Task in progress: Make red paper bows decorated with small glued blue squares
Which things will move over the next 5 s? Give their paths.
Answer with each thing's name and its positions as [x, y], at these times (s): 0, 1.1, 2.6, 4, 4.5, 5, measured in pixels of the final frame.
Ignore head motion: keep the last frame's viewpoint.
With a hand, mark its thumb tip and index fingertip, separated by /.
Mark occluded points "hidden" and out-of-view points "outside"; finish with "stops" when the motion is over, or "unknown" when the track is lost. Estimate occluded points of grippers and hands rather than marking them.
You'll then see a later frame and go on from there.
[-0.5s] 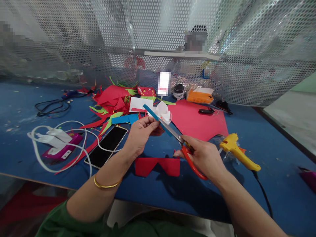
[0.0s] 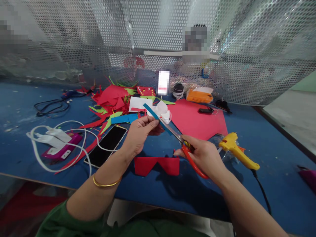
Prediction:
narrow blue paper strip: [158, 118] [160, 122] [160, 123] [162, 125] stops
left hand: [160, 120]/[158, 124] [161, 121]/[159, 124] [157, 118]/[154, 120] [159, 118]/[157, 121] [155, 116]/[153, 118] [155, 117]/[154, 119]

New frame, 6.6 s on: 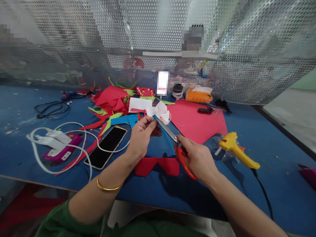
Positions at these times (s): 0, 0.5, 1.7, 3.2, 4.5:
scissors with red and yellow handles: [177, 140] [177, 140] [178, 141] [193, 133] [196, 131]
narrow blue paper strip: [164, 131] [165, 131] [166, 133] [173, 131] [174, 128]
left hand: [159, 120]/[157, 124] [159, 120]/[157, 124] [159, 121]/[158, 123] [156, 118]/[159, 122] [142, 111]/[147, 109]
right hand: [180, 148]/[176, 137] [182, 148]/[176, 138] [184, 148]/[177, 139] [182, 139]/[182, 132] [185, 136]/[185, 128]

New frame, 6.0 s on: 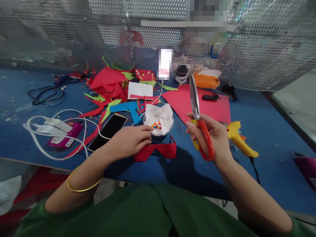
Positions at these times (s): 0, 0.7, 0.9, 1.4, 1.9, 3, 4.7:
scissors with red and yellow handles: [197, 120] [190, 128] [189, 128] [198, 127] [197, 126] [197, 125] [207, 117]
narrow blue paper strip: hidden [176, 138] [174, 138] [172, 143] [166, 145] [169, 143] [171, 143]
left hand: [150, 140]/[147, 144] [167, 139]/[168, 138] [164, 139]/[167, 136] [172, 142]/[172, 146] [158, 123]/[163, 125] [172, 131]/[164, 112] unknown
right hand: [184, 125]/[186, 117] [181, 132]/[181, 125] [180, 133]/[180, 126] [180, 136]/[184, 124] [182, 135]/[185, 122] [183, 134]/[185, 122] [188, 130]/[191, 116]

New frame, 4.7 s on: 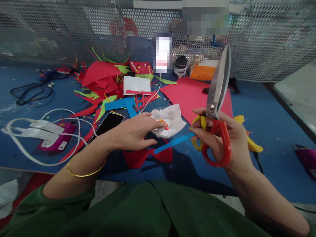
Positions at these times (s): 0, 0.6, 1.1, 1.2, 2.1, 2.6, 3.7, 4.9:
scissors with red and yellow handles: [213, 113] [198, 99] [192, 112] [193, 117] [191, 133] [189, 140] [185, 141] [183, 142]
narrow blue paper strip: [173, 143] [166, 133] [171, 121] [170, 121] [162, 115] [161, 114] [166, 119] [164, 119]
right hand: [192, 128]/[195, 112] [181, 117]/[182, 102] [178, 123]/[183, 114] [180, 127]/[184, 120] unknown

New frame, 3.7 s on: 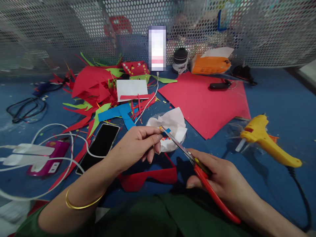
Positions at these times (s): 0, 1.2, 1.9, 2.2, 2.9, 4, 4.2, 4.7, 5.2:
scissors with red and yellow handles: [193, 159] [190, 159] [193, 158] [193, 158] [191, 157] [191, 159] [191, 159] [201, 141] [211, 129]
narrow blue paper strip: [166, 132] [163, 132] [164, 132] [164, 132] [164, 131] [163, 133] [162, 134] [169, 169] [136, 137]
left hand: [163, 136]/[165, 145] [163, 135]/[163, 142] [164, 135]/[161, 143] [163, 134]/[162, 143] [163, 133]/[164, 142] [163, 136]/[163, 145] [163, 135]/[162, 143] [169, 171]/[168, 181] [154, 113]/[156, 117]
right hand: [185, 182]/[182, 161] [181, 189]/[182, 159] [183, 179]/[182, 158] [183, 176]/[183, 160] [183, 185]/[183, 157] [182, 180]/[186, 170] [183, 179]/[185, 167] [189, 147]/[187, 137] [204, 143]/[193, 126]

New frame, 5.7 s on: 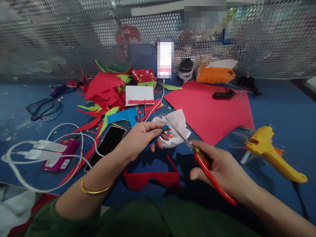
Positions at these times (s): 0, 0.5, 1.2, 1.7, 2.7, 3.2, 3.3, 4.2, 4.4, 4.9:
scissors with red and yellow handles: [194, 149] [190, 150] [188, 151] [189, 152] stops
narrow blue paper strip: [156, 138] [156, 138] [163, 130] [164, 129] [163, 127] [163, 131] stops
left hand: [166, 130]/[168, 131] [166, 130]/[166, 133] [166, 130]/[166, 134] [166, 130]/[165, 135] [165, 127]/[163, 130] [164, 130]/[164, 133] [164, 130]/[164, 133] [165, 130]/[164, 135] [165, 131]/[165, 134] [164, 132]/[162, 138]
right hand: [185, 172]/[186, 149] [180, 171]/[181, 149] [180, 169]/[182, 157] [181, 167]/[187, 163] [179, 180]/[183, 151] [178, 175]/[182, 154] [178, 175]/[182, 154] [179, 183]/[182, 151] [179, 176]/[181, 153] [180, 172]/[185, 163]

